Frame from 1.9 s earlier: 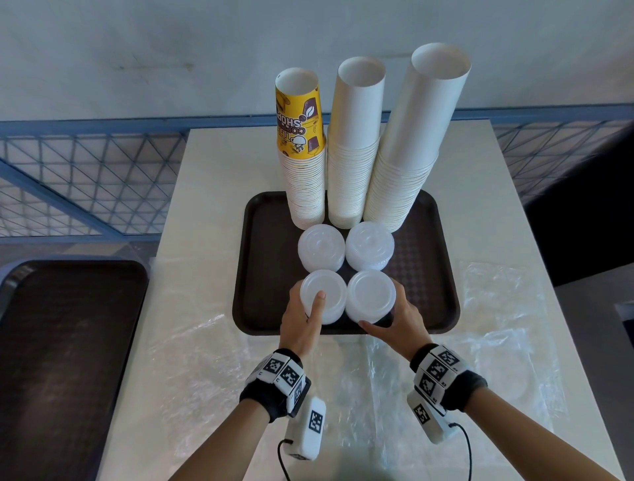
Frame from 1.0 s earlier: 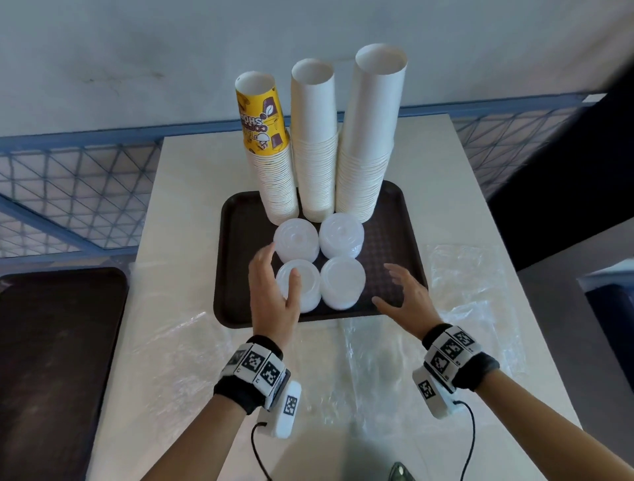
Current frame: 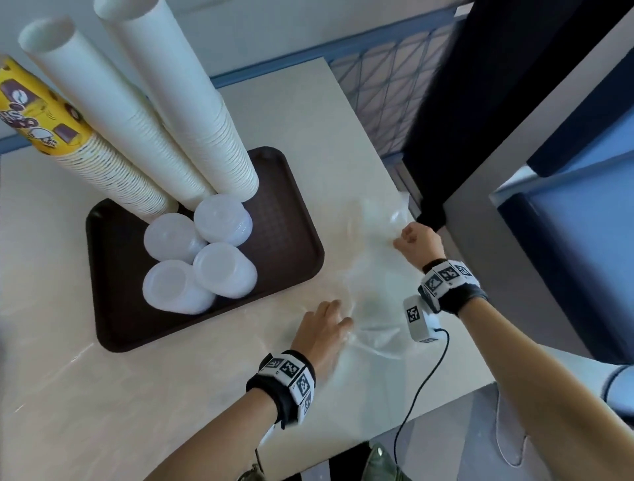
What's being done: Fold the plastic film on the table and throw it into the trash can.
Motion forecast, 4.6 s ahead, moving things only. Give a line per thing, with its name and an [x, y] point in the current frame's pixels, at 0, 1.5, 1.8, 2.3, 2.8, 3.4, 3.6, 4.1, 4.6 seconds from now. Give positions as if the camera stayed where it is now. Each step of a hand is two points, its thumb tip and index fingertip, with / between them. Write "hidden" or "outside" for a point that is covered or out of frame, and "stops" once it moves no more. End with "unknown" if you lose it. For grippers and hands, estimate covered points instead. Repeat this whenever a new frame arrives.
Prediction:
clear plastic film: [376, 278] [400, 357] [419, 376] [427, 376] [381, 371] [419, 360] [421, 350] [388, 339] [285, 382]
left hand: [327, 368]/[337, 345] [312, 371]/[326, 356] [307, 434]/[315, 382] [288, 428]/[296, 389] [286, 368]/[286, 367] [343, 365]/[337, 369] [370, 367]/[369, 364] [372, 390]/[370, 360] [150, 451]/[150, 408]
right hand: [397, 241]/[400, 242] [408, 376]/[399, 357] [450, 406]/[423, 364] [496, 404]/[449, 361] [413, 365]/[418, 384] [446, 357]/[413, 351] [427, 384]/[403, 348] [376, 368]/[369, 348] [300, 402]/[286, 379]

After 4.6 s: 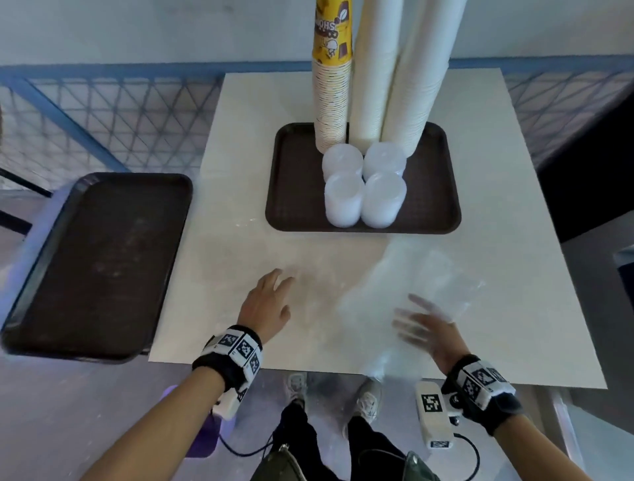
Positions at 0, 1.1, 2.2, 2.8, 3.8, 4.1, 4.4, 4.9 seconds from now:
clear plastic film: [406, 298] [362, 291] [324, 303] [322, 281] [288, 278] [292, 284] [283, 276] [221, 226]
left hand: [286, 303]/[293, 275] [351, 276]/[349, 281] [234, 277]/[238, 274] [315, 298]/[321, 294] [287, 327]/[290, 328] [293, 344]/[296, 342] [248, 284]/[251, 274] [184, 262]/[216, 266]
right hand: [412, 319]/[405, 297] [361, 268]/[338, 278] [349, 299]/[338, 291] [322, 290]/[327, 287] [328, 274]/[309, 288] [297, 286]/[310, 289] [294, 289]/[282, 264] [237, 239]/[228, 225]

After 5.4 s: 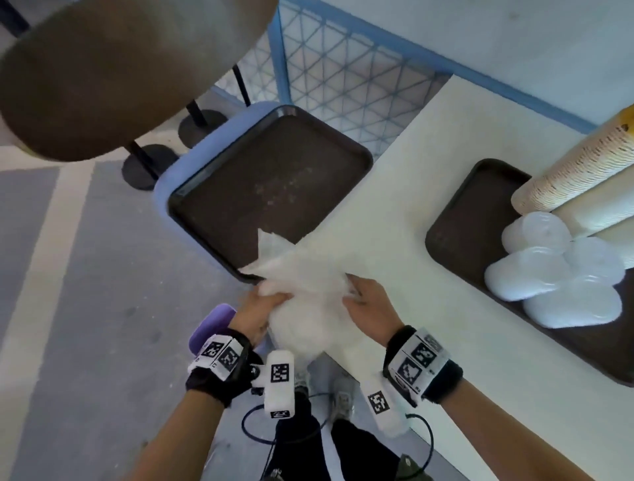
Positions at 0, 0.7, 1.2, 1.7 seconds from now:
clear plastic film: [302, 293] [176, 323] [182, 325] [204, 327]
left hand: [290, 294]/[292, 283] [168, 329]/[169, 318] [179, 347]/[181, 340] [199, 345]/[204, 339]
right hand: [348, 296]/[325, 285] [180, 337]/[189, 331] [193, 339]/[182, 318] [212, 344]/[203, 324]

